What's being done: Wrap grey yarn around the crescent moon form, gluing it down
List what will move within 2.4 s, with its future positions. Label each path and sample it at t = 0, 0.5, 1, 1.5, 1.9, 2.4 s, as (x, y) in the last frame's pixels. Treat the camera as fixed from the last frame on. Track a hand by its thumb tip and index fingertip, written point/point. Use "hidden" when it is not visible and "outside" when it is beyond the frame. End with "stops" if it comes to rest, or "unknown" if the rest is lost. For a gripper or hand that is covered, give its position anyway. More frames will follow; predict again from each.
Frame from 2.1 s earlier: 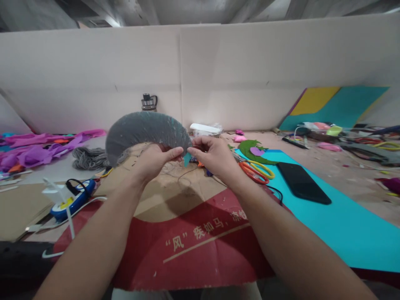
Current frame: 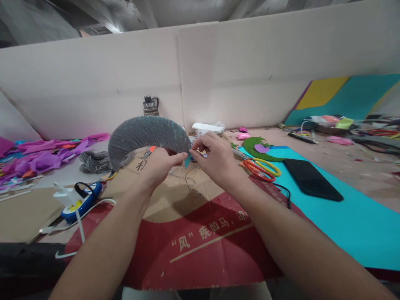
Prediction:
grey yarn-wrapped crescent moon form: (149, 132) (150, 150) (143, 151) (149, 134) (148, 132) (133, 134)
left hand: (188, 155)/(183, 158) (179, 156)/(179, 155) (182, 153)/(179, 157) (187, 157)/(183, 157) (185, 153)/(179, 156) (167, 145)/(158, 148)
right hand: (194, 149)/(195, 152) (197, 151)/(196, 153) (186, 151)/(190, 150) (187, 149)/(191, 154) (190, 142)/(189, 146) (181, 159)/(180, 164)

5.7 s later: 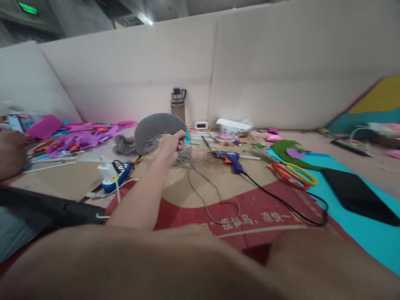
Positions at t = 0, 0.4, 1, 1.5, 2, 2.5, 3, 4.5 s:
grey yarn-wrapped crescent moon form: (159, 126) (170, 124) (188, 125) (194, 126) (197, 131) (199, 130) (195, 129) (184, 126)
loose grey yarn strand: (209, 204) (216, 194) (213, 212) (212, 211) (211, 212) (212, 213) (211, 212) (215, 211)
left hand: (189, 133)/(182, 137) (196, 135)/(192, 137) (215, 152)/(206, 149) (215, 158)/(210, 157) (221, 158)/(216, 157) (222, 159)/(217, 158) (217, 156)/(211, 156) (211, 144)/(201, 146)

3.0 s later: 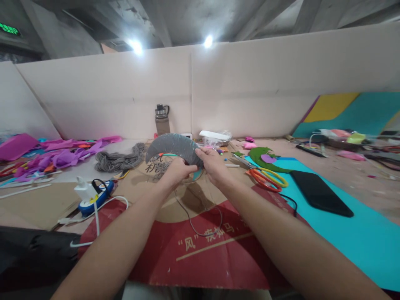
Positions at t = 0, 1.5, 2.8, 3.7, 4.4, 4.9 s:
grey yarn-wrapped crescent moon form: (175, 144) (165, 143) (164, 142) (157, 137) (152, 137) (147, 138)
blue hot glue gun: (202, 166) (202, 166) (202, 166) (202, 166) (213, 163) (213, 139)
loose grey yarn strand: (195, 227) (198, 225) (198, 224) (195, 220) (191, 218) (190, 218)
left hand: (198, 169)/(192, 169) (191, 157)/(182, 160) (192, 156)/(182, 158) (184, 151)/(176, 156) (181, 148)/(175, 152) (177, 147)/(172, 151)
right hand: (193, 149)/(191, 153) (192, 150)/(191, 153) (190, 155)/(190, 151) (200, 142)/(195, 147) (214, 171)/(217, 169) (208, 151)/(209, 146)

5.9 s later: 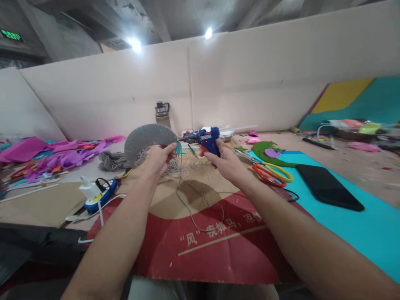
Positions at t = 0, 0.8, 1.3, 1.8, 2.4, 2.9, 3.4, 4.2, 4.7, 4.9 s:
grey yarn-wrapped crescent moon form: (149, 135) (149, 135) (150, 135) (150, 135) (151, 135) (152, 135) (152, 134) (160, 133) (165, 136) (168, 136)
blue hot glue gun: (208, 138) (208, 138) (209, 138) (209, 138) (210, 138) (210, 137) (218, 145) (224, 162) hidden hidden
loose grey yarn strand: (192, 215) (192, 215) (192, 215) (192, 215) (191, 215) (191, 215) (192, 215) (193, 214) (209, 203) (209, 204)
left hand: (178, 143)/(173, 148) (178, 144)/(173, 148) (179, 145)/(174, 148) (179, 144)/(174, 148) (179, 145)/(174, 149) (180, 144)/(174, 149) (182, 146)/(176, 149) (191, 151)/(184, 154) (194, 153)/(186, 156) (195, 154)/(186, 158)
right hand: (205, 152)/(203, 142) (204, 151)/(204, 140) (205, 151)/(204, 139) (205, 150)/(204, 139) (205, 150)/(204, 139) (206, 150)/(205, 140) (213, 153)/(213, 151) (187, 156)/(191, 151) (198, 145)/(199, 148) (198, 146)/(199, 147)

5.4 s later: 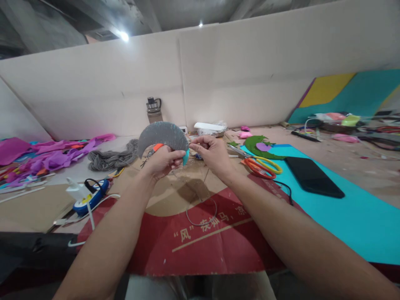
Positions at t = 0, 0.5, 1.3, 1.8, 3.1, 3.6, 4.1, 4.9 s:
grey yarn-wrapped crescent moon form: (162, 133) (168, 133) (171, 136) (171, 136) (162, 133) (162, 132) (166, 132) (165, 145)
left hand: (189, 154)/(178, 158) (190, 155)/(183, 155) (190, 156)/(185, 158) (190, 155)/(185, 158) (188, 149)/(174, 157) (190, 149)/(183, 155) (195, 156)/(186, 160) (187, 138)/(189, 146)
right hand: (190, 144)/(191, 147) (189, 148)/(190, 150) (189, 150)/(194, 150) (189, 148)/(193, 151) (204, 140)/(208, 150) (191, 146)/(189, 141) (194, 144)/(197, 153) (194, 149)/(195, 154)

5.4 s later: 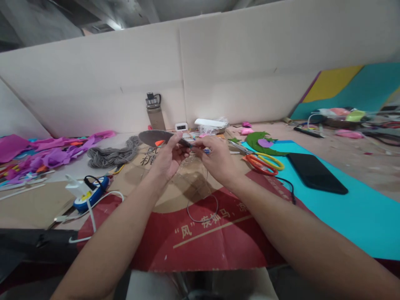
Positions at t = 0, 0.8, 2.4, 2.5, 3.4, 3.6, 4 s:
grey yarn-wrapped crescent moon form: (160, 137) (153, 135) (132, 135) (132, 134) (132, 135) (134, 135) (136, 135)
loose grey yarn strand: (202, 196) (202, 191) (195, 191) stops
left hand: (183, 132)/(184, 139) (171, 142)/(167, 120) (165, 135)/(153, 115) stops
right hand: (193, 148)/(190, 147) (194, 141)/(194, 154) (202, 139)/(202, 135) unknown

